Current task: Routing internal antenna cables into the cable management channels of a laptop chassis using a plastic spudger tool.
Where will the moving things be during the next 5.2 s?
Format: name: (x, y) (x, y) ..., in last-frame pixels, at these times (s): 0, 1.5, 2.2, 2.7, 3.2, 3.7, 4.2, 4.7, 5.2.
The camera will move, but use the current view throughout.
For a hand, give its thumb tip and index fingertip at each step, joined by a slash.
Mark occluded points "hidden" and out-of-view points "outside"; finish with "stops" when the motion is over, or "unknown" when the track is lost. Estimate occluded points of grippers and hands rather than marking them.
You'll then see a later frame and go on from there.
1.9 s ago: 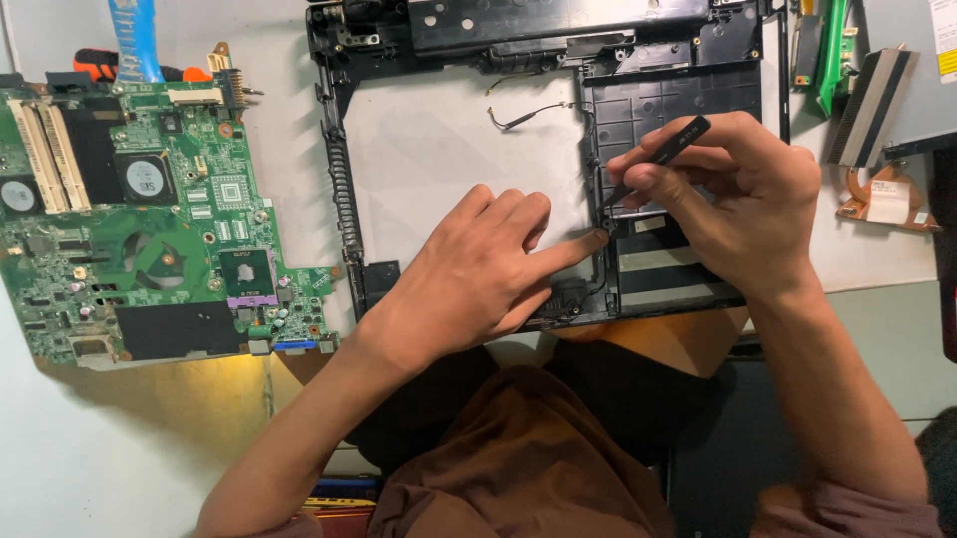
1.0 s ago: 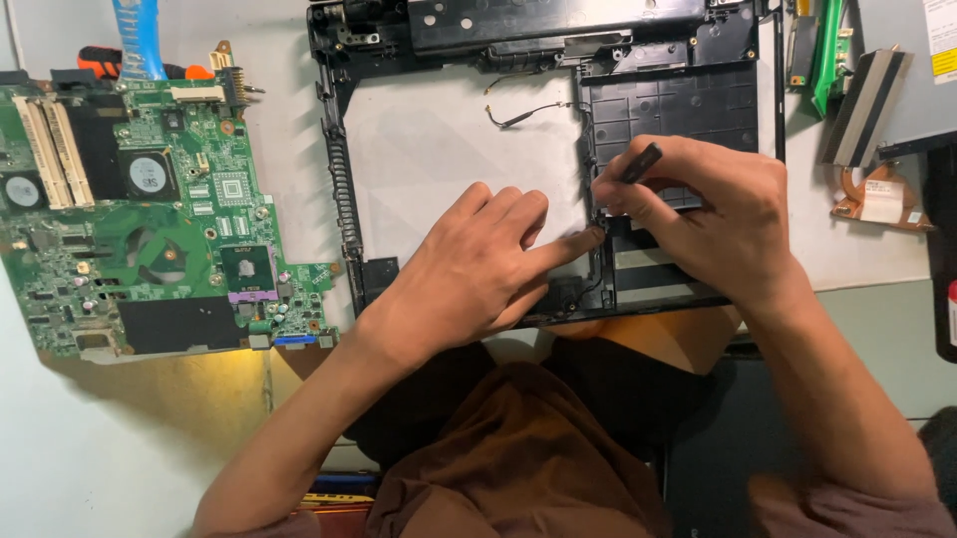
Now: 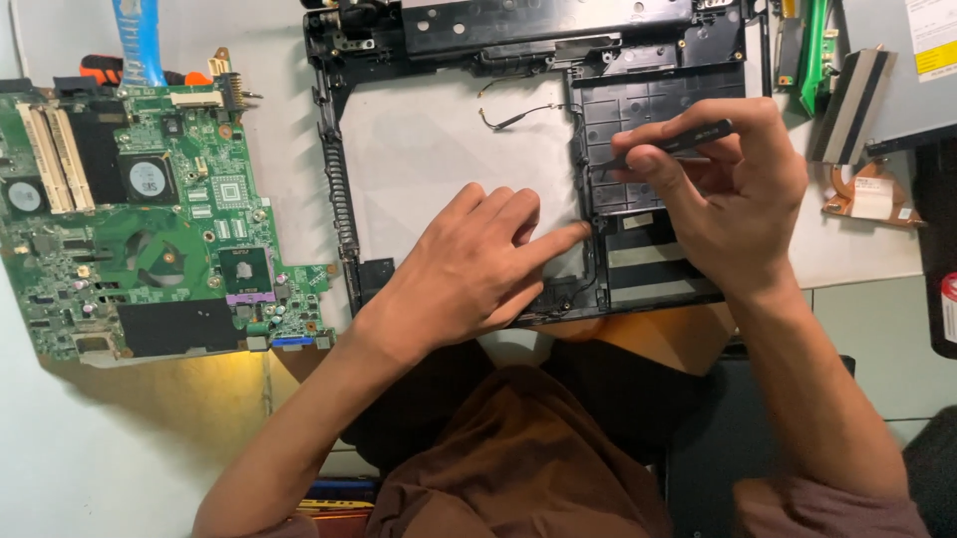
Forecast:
black tweezers: (668, 146) (662, 143) (646, 146) (695, 116) (690, 129) (648, 151) stops
thin black antenna cable: (568, 112) (571, 118) (570, 114) (584, 113) (592, 106) stops
left hand: (534, 272)/(578, 215) (539, 262)/(582, 196) (539, 261)/(584, 198) (536, 260)/(586, 196) (539, 252)/(573, 195) (542, 247)/(575, 159) stops
right hand: (632, 164)/(683, 125) (626, 160)/(671, 124) (607, 165)/(643, 130) (657, 129)/(707, 100) (636, 138)/(694, 110) (611, 161)/(648, 135) stops

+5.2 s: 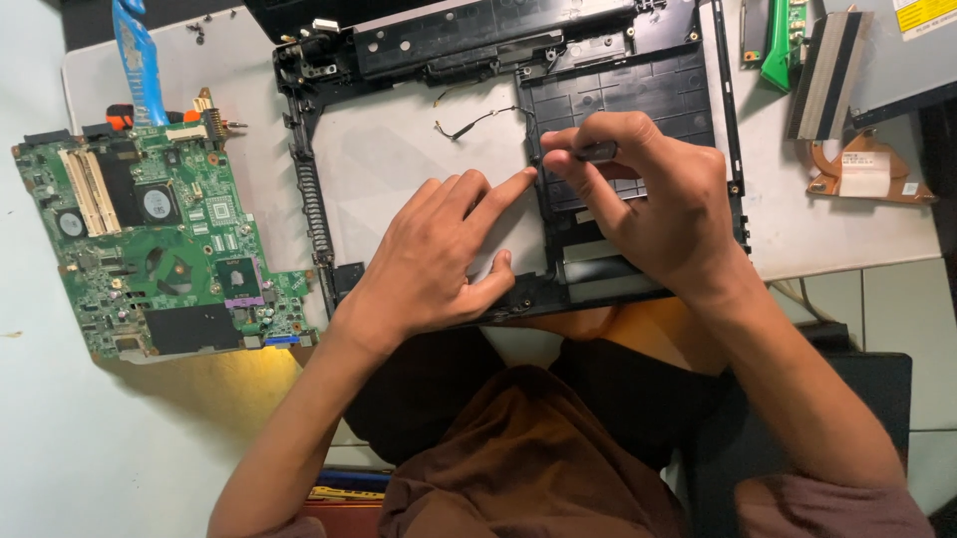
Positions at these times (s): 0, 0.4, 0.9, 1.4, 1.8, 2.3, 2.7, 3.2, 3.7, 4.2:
black tweezers: (586, 152) (592, 155) (591, 155) (591, 161) (592, 168) (600, 184) (604, 193) (597, 201) (586, 177) (572, 160)
thin black antenna cable: (526, 114) (524, 114) (522, 117) (520, 121) (522, 120) (511, 126) (504, 129) stops
left hand: (503, 251)/(527, 164) (501, 254)/(515, 152) (498, 244)/(527, 148) (499, 240)/(526, 149) (496, 239)/(520, 145) (489, 236)/(519, 156) (496, 239)/(511, 158) (497, 237)/(509, 160) (497, 238)/(502, 161) (506, 240)/(508, 157)
right hand: (553, 160)/(577, 135) (555, 155)/(587, 134) (554, 159)/(588, 136) (555, 164)/(582, 139) (555, 173)/(581, 150) (551, 195)/(600, 163) (566, 178)/(595, 166) (566, 172)/(595, 189) (564, 139)/(588, 183) (545, 131)/(566, 173)

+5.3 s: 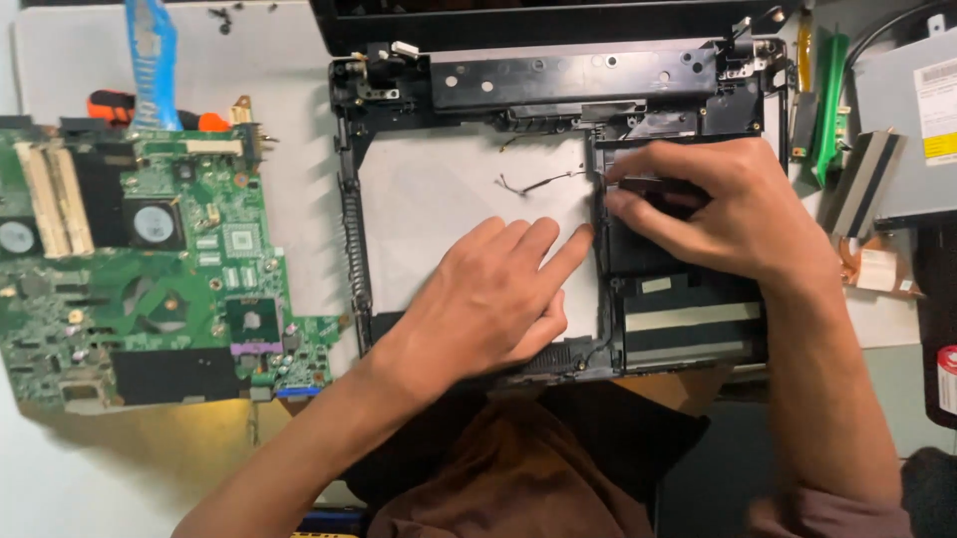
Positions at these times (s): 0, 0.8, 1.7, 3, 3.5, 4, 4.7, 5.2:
black tweezers: (655, 188) (639, 200) (643, 200) (641, 212) (681, 154) (679, 167) (662, 165) (659, 168)
thin black antenna cable: (589, 173) (588, 178) (588, 181) (586, 196) (595, 206) (603, 217) hidden hidden
left hand: (556, 289)/(580, 223) (552, 288)/(580, 207) (554, 288)/(586, 213) (571, 210)/(578, 195) (571, 210)/(564, 204) (572, 212)/(577, 211) (577, 202)/(571, 203) (576, 205)/(571, 204)
right hand: (617, 211)/(609, 178) (613, 217)/(615, 187) (612, 215)/(609, 187) (618, 236)/(610, 199) (698, 184)/(649, 177) (649, 212)/(655, 166) (642, 202)/(652, 161) (637, 206)/(646, 166)

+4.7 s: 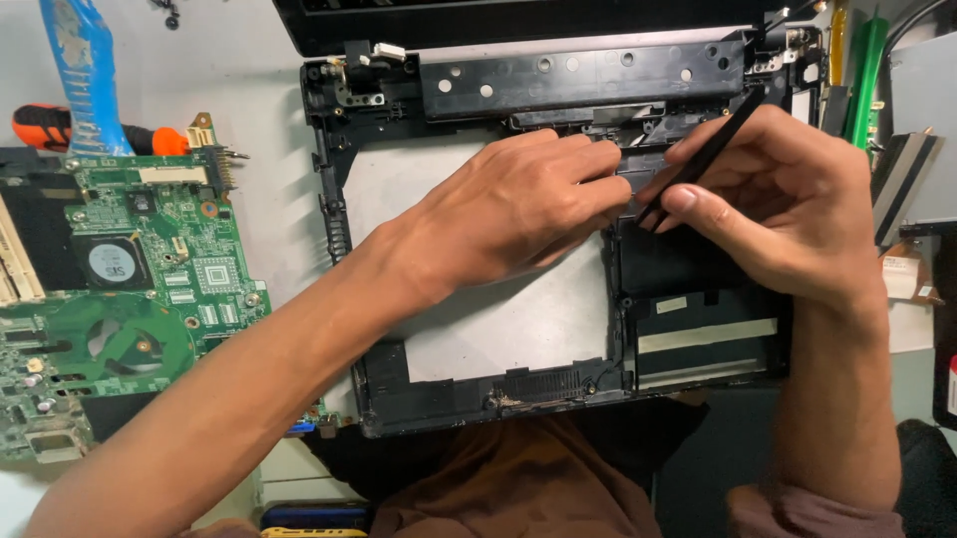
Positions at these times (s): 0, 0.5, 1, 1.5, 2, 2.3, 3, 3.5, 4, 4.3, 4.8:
black tweezers: (698, 161) (694, 165) (698, 165) (742, 149) (693, 239) (692, 241) (718, 159) (693, 165) (689, 164) (710, 218) (697, 163)
left hand: (598, 202)/(594, 204) (598, 206)/(593, 207) (598, 206)/(593, 204) (598, 203)/(596, 204) (591, 222)/(595, 208) (595, 217)/(595, 209) (595, 212)/(593, 208) (602, 204)/(603, 193) (594, 214)/(604, 201) stops
right hand: (672, 203)/(686, 157) (666, 207)/(679, 162) (669, 208)/(682, 163) (731, 197)/(706, 161) (676, 260)/(634, 236) (670, 265)/(629, 235) (738, 187)/(688, 173) (704, 197)/(668, 171) (706, 200)/(669, 174) (721, 233)/(676, 217) (681, 195)/(714, 165)

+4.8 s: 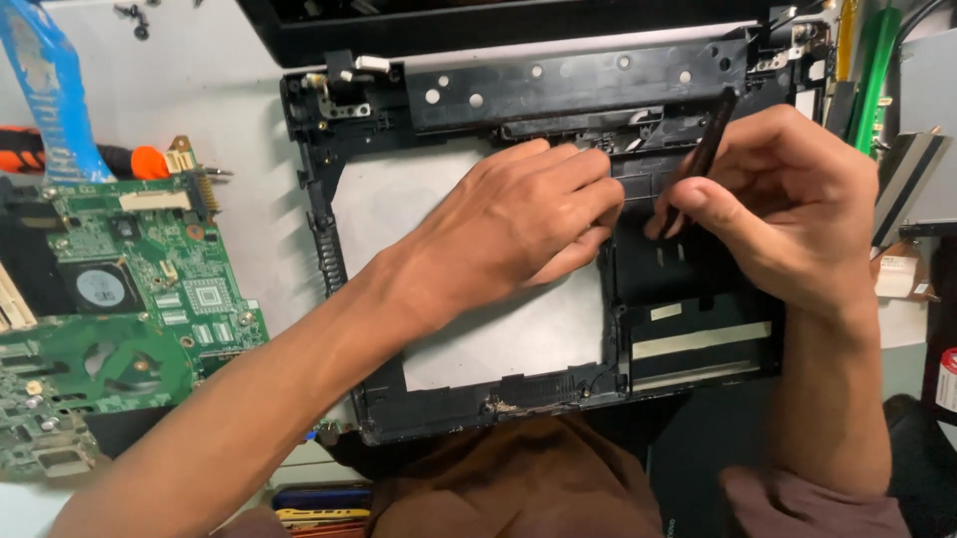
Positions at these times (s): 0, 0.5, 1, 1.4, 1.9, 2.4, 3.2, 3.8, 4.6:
black tweezers: (700, 164) (724, 179) (712, 182) (712, 183) (706, 168) (695, 167) (706, 168) (727, 167) (712, 174)
right hand: (682, 198)/(717, 166) (676, 202)/(717, 171) (667, 209)/(709, 172) (667, 208)/(713, 173) (660, 192)/(695, 162) (656, 185)/(683, 158) (666, 189)/(702, 159) (693, 188)/(766, 126) (667, 188)/(734, 140)

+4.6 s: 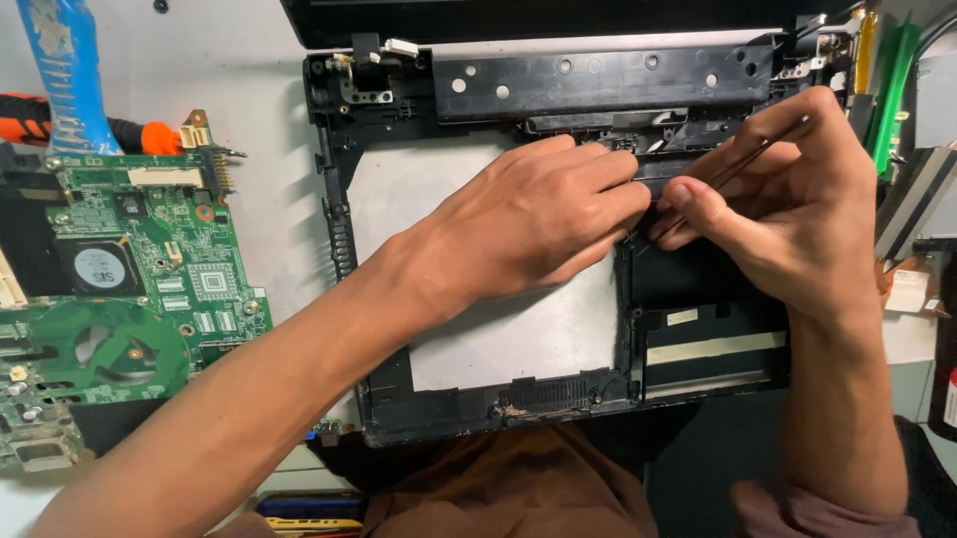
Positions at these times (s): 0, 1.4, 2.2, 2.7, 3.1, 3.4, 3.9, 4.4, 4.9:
black tweezers: (725, 176) (719, 177) (725, 174) (744, 185) (742, 223) (743, 233) (786, 276) (736, 273) (724, 293)
thin black antenna cable: hidden (611, 212) (618, 212) (607, 197) (609, 232) (609, 235) (609, 231) (602, 224) (603, 221)
left hand: (610, 223)/(616, 213) (587, 268)/(599, 251) (582, 265)/(621, 254) (581, 244)/(612, 225) (584, 237)/(603, 228) (584, 242)/(604, 230) (588, 239)/(611, 232) (587, 232)/(602, 230) (588, 231)/(604, 227)
right hand: (680, 189)/(749, 142) (679, 198)/(747, 143) (678, 201)/(739, 142) (690, 202)/(769, 151) (672, 267)/(716, 224) (661, 274)/(723, 235) (715, 288)/(752, 248) (680, 275)/(711, 249) (670, 287)/(690, 266)

